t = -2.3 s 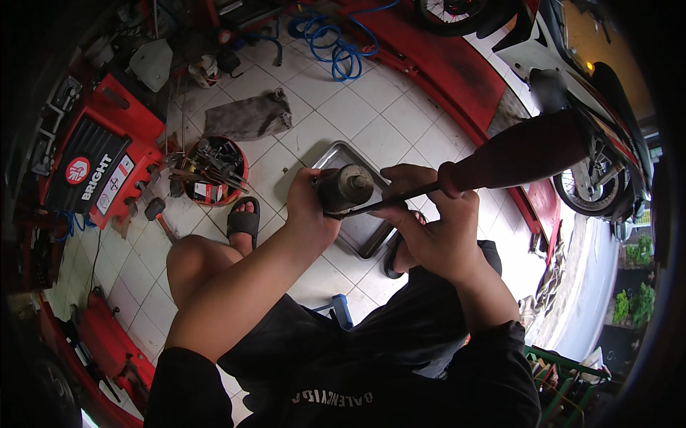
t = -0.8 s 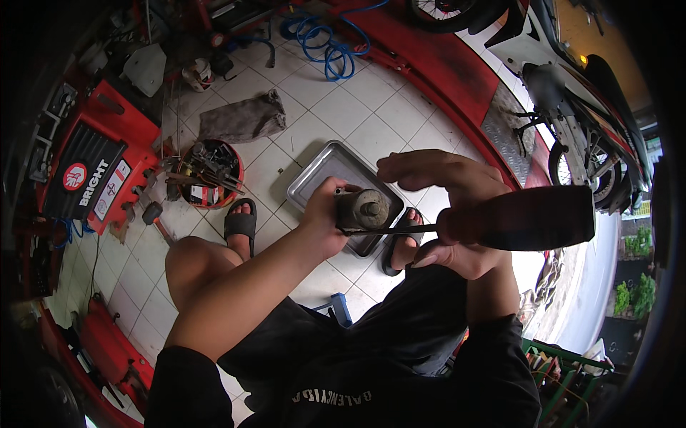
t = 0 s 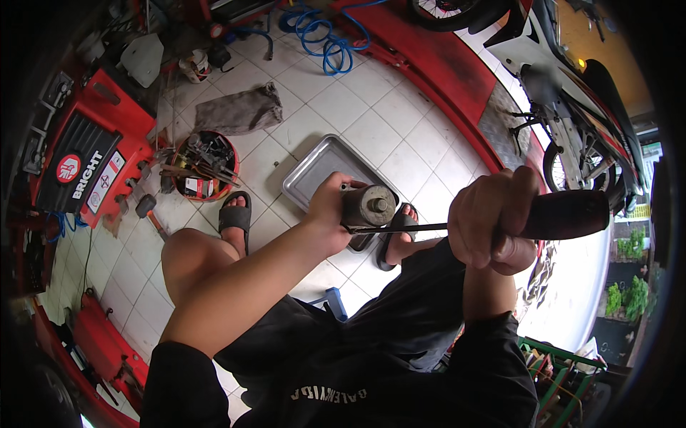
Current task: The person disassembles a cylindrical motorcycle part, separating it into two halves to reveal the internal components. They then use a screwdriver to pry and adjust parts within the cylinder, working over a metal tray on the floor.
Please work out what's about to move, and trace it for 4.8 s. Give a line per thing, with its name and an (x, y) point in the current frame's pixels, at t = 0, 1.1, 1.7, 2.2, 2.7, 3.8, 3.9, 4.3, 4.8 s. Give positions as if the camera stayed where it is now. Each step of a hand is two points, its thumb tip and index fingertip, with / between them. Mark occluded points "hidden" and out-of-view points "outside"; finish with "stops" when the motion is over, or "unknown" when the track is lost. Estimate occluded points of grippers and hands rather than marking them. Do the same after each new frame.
cylindrical metal starter motor: (367, 208) (359, 226) (350, 201) (362, 225) (354, 211) (348, 208) (344, 203) (268, 134) (266, 137)
long screwdriver with dark red handle: (477, 223) (481, 259) (460, 257) (456, 269) (454, 264) (455, 246) (453, 241) (382, 157) hidden
left hand: (353, 174)/(367, 183) (347, 192)/(357, 201) (330, 176)/(345, 181) (346, 193)/(354, 201) (329, 183)/(347, 191) (323, 176)/(340, 183) (316, 173)/(332, 178) (237, 131)/(264, 120) (219, 137)/(242, 122)
right hand: (507, 269)/(510, 224) (424, 296)/(427, 288) (416, 300)/(415, 204) (550, 329)/(516, 322) (544, 326)/(513, 315) (555, 301)/(527, 291) (563, 267)/(530, 270) (370, 170)/(373, 171) (311, 201)/(319, 204)

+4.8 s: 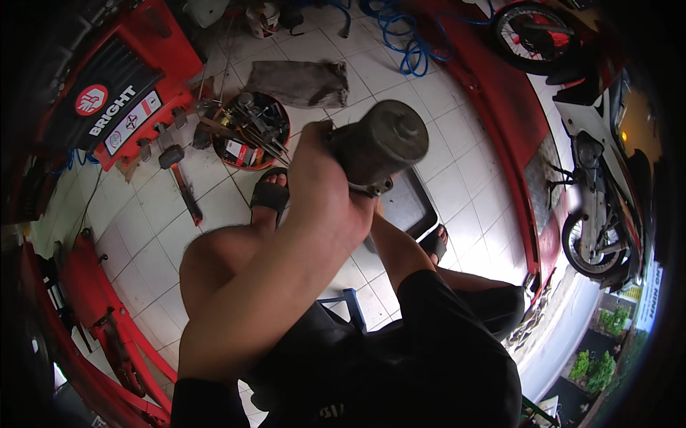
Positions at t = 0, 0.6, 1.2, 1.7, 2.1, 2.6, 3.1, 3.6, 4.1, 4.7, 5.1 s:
cylindrical metal starter motor: (377, 146) (416, 160) (445, 254) (440, 267) (441, 266) (449, 249) (458, 242) (460, 243) (457, 245) (460, 241) (457, 218)
long screwdriver with dark red handle: hidden hidden (510, 240) (474, 228) (466, 225) (476, 222) (479, 200) (480, 206) (478, 202) (483, 207) (509, 182)
left hand: (318, 124)/(349, 116) (369, 105)/(408, 125) (445, 163)/(466, 216) (452, 186)/(455, 231) (449, 186)/(459, 227) (453, 181)/(460, 218) (457, 169)/(469, 217) (463, 173)/(472, 217) (461, 172)/(470, 219) (464, 171)/(470, 218) (446, 134)/(464, 188)
right hand: (351, 198)/(357, 202) (370, 183)/(373, 180) (479, 244)/(481, 230) (451, 246)/(455, 231) (444, 245)/(456, 231) (450, 230)/(467, 220) (456, 216)/(475, 194) (459, 222)/(471, 212) (457, 222)/(471, 216) (463, 220)/(473, 213) (482, 186)/(487, 181)

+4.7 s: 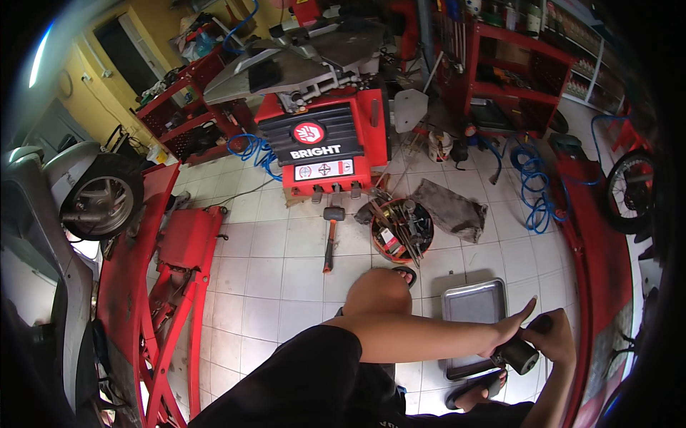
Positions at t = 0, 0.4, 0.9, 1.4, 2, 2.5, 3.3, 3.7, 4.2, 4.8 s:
cylindrical metal starter motor: (517, 353) (519, 327) (518, 303) (520, 303) (514, 311) (514, 310) (515, 316) (514, 320) stops
long screwdriver with dark red handle: (540, 324) (563, 306) (571, 314) (611, 294) (616, 322) (606, 329) (606, 306) (605, 300) (605, 296) (601, 297)
left hand: (535, 297)/(530, 340) (527, 263)/(532, 310) (521, 239)/(530, 287) (522, 258)/(529, 286) (520, 274)/(528, 288) (517, 272)/(525, 286) (516, 282)/(529, 297) (515, 288)/(527, 303) stops
right hand: (523, 331)/(533, 329) (542, 303)/(548, 306) (574, 294)/(567, 306) (613, 286)/(605, 278) (583, 311)/(578, 303) (570, 315)/(567, 307) (563, 300)/(568, 287) (567, 299)/(575, 280) (564, 302)/(576, 280) (557, 306)/(565, 285)

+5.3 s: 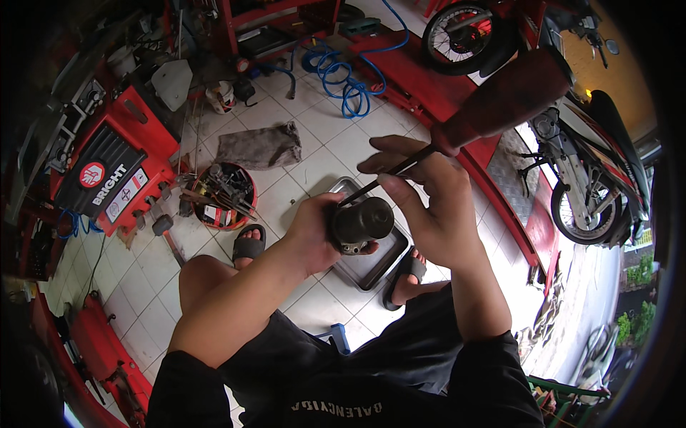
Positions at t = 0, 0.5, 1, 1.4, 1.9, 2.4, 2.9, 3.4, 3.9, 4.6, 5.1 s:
cylindrical metal starter motor: (360, 223) (364, 236) (376, 265) (367, 247) (379, 254) (371, 248) (339, 247) (334, 216) (346, 204) (396, 217) (380, 311)
long screwdriver with dark red handle: (447, 138) (466, 183) (473, 259) (463, 229) (455, 270) (460, 256) (513, 274) (478, 208) (525, 243) (552, 263) (483, 287)
left hand: (341, 193)/(370, 200) (350, 201)/(375, 212) (366, 231)/(378, 245) (350, 215)/(363, 225) (366, 220)/(379, 233) (355, 212)/(368, 226) (343, 213)/(358, 225) (322, 189)/(347, 202) (334, 175)/(354, 187) (363, 180)/(413, 208) (345, 280)/(400, 294)
right hand: (392, 181)/(382, 154) (434, 259)/(439, 96) (576, 300)/(553, 294) (589, 227)/(551, 237) (519, 343)/(511, 322) (537, 315)/(523, 297) (484, 313)/(488, 291) (491, 203)/(468, 192) (556, 248)/(539, 225) (556, 321)/(558, 263) (488, 321)/(481, 265)

